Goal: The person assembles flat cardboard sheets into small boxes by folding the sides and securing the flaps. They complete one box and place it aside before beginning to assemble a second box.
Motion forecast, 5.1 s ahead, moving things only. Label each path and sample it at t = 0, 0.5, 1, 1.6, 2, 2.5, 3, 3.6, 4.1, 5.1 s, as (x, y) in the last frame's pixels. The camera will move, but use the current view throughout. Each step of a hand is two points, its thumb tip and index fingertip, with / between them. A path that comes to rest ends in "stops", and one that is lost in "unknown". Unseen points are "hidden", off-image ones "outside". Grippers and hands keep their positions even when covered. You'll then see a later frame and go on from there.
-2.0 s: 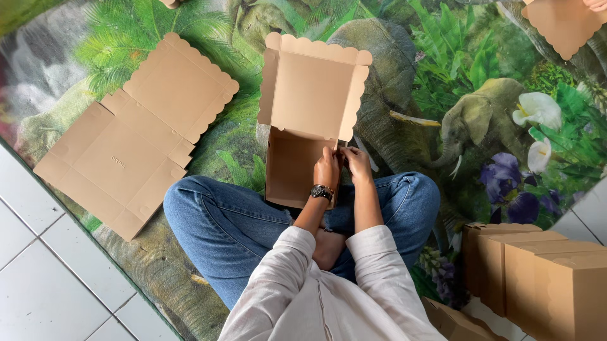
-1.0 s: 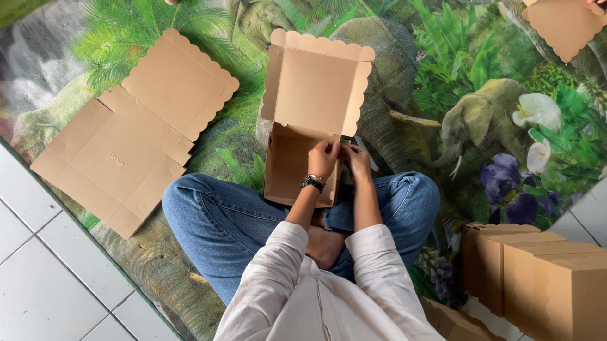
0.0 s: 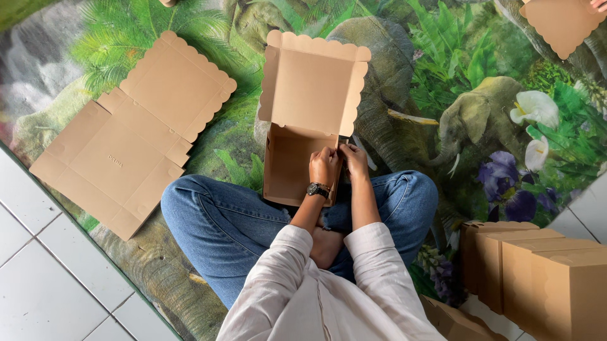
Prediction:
left hand: (335, 155)/(333, 154) (333, 151)/(334, 151) (333, 155)/(331, 155) (331, 154)/(332, 145) (333, 152)/(334, 143) (332, 146)/(331, 137) (335, 142)/(333, 145) (334, 144)/(333, 147) (334, 147)/(333, 149) (330, 148)/(332, 153)

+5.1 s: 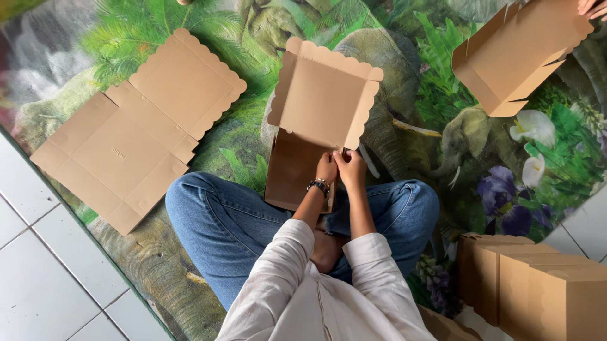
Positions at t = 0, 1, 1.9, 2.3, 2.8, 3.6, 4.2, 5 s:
left hand: (336, 153)/(336, 158) (276, 152)/(274, 144) (268, 142)/(273, 145) (274, 139)/(275, 144) stops
right hand: (335, 152)/(345, 153) (283, 141)/(292, 145) (278, 141)/(279, 138) (279, 141)/(281, 139) (278, 140)/(280, 138) stops

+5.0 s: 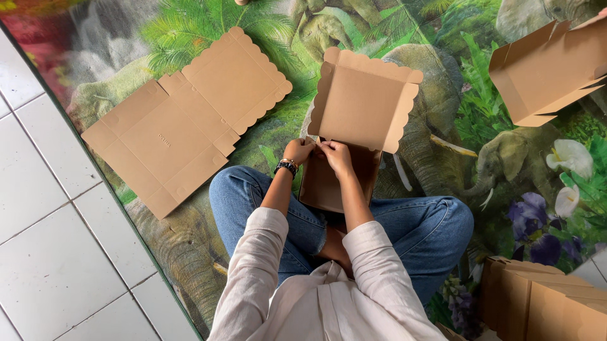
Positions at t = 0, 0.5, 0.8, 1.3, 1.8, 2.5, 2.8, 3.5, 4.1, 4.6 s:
brown cardboard box with scalloped lid: (352, 134) (351, 133) (355, 134) (322, 121) (327, 136) (376, 150) (383, 142) (372, 142) (367, 143) (367, 140)
left hand: (316, 145)/(311, 150) (316, 145)/(309, 147) (316, 144)/(311, 151) (328, 165)/(327, 167) (348, 171)/(347, 167) (387, 178)/(385, 181) (390, 179)/(390, 181) (380, 176)/(381, 179) (380, 174)/(379, 174) (382, 175)/(379, 172)
right hand: (317, 144)/(317, 143) (316, 145)/(317, 144) (319, 145)/(321, 141) (328, 162)/(328, 159) (355, 168)/(354, 168) (395, 178)/(403, 176) (403, 178)/(411, 178) (396, 177)/(400, 179) stops

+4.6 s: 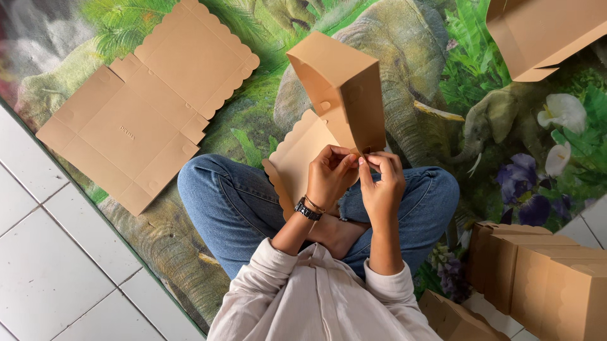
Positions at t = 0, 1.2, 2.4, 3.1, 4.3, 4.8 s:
brown cardboard box with scalloped lid: (332, 118) (340, 131) (347, 134) (335, 146) (328, 113) (325, 107)
left hand: (352, 155)/(349, 152) (358, 151)/(359, 149) (360, 153)/(372, 149) (365, 162)/(367, 163) (295, 123)/(297, 130) (290, 85)/(265, 68)
right hand: (362, 158)/(367, 159) (362, 157)/(368, 158) (358, 165)/(393, 138) (361, 163)/(382, 139) (358, 134)/(367, 124) (347, 151)/(358, 121)

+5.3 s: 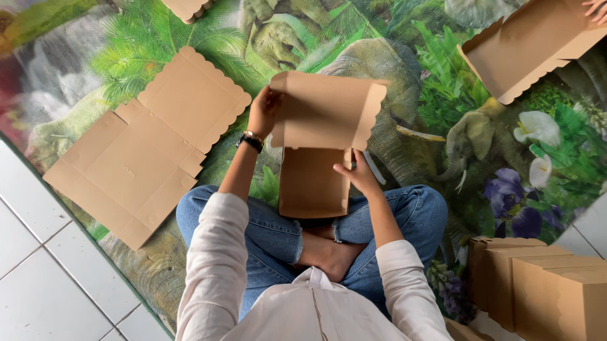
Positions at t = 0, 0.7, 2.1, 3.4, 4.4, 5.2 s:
brown cardboard box with scalloped lid: (320, 142) (316, 157) (316, 176) (317, 175) (311, 173) (310, 169)
left hand: (284, 97)/(282, 93) (272, 134)/(274, 128) (275, 169)/(275, 152) (342, 175)/(336, 181) (346, 169)/(345, 172) (341, 168)/(340, 171)
right hand: (334, 164)/(350, 139) (384, 109)/(372, 101) (370, 155)/(375, 149) (355, 167)/(357, 166) (355, 164)/(355, 160) (353, 163)/(353, 163)

